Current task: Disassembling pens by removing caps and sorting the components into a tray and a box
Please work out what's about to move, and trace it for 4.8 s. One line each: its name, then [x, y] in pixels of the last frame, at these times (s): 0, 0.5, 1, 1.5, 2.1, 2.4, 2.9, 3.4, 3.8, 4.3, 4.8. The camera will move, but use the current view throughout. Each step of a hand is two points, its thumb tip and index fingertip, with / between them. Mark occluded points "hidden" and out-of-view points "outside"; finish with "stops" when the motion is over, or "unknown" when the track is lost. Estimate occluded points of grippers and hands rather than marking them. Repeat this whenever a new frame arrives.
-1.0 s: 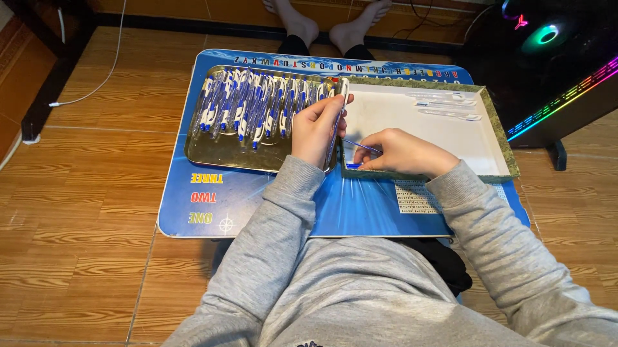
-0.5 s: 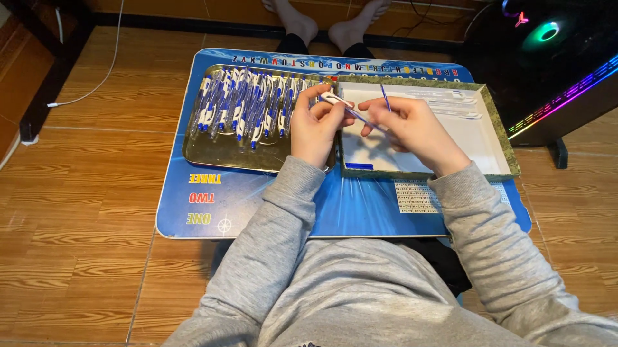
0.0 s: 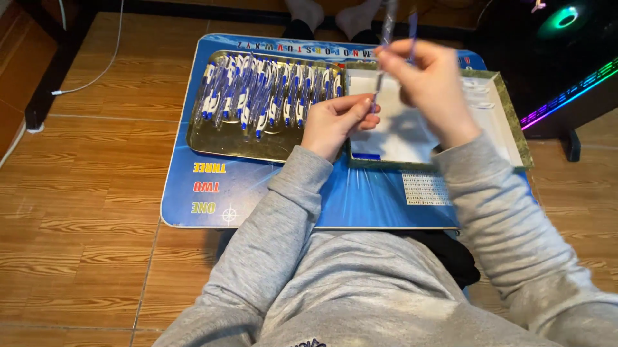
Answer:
clear pen barrel with white clip: [384, 50] [371, 30] [486, 70] [455, 113] [455, 113] [455, 113] [455, 113] [455, 113] [455, 113] [455, 113] hidden
thin blue ink refill: [412, 39] [399, 36] [533, 51] [463, 102] [418, 174] [423, 158] [401, 176] [391, 109] [384, 60] [378, 59] [412, 95]
thin blue ink refill: hidden [407, 209] [407, 209] [407, 209] [407, 209] [407, 209] [407, 209] [407, 209] [407, 209] [407, 209] [379, 94]
blue pen cap: [373, 106] hidden hidden hidden hidden hidden [364, 153] stops
left hand: [365, 104]/[370, 97] [367, 112]/[365, 99] [359, 106]/[359, 96] [364, 105]/[367, 96] [385, 129]/[391, 125] [401, 154]/[409, 148] [363, 176]/[365, 173] [344, 180]/[346, 187] [343, 185]/[346, 192] [341, 188]/[340, 192] [377, 133]/[374, 124]
right hand: [385, 57]/[380, 53] [377, 50]/[373, 48] [500, 69]/[493, 69] [448, 122]/[456, 129] [410, 194]/[423, 195] [404, 182]/[412, 180] [404, 188]/[395, 173] [407, 172]/[419, 161] [362, 79]/[367, 87] [370, 76]/[360, 81] [388, 113]/[375, 111]

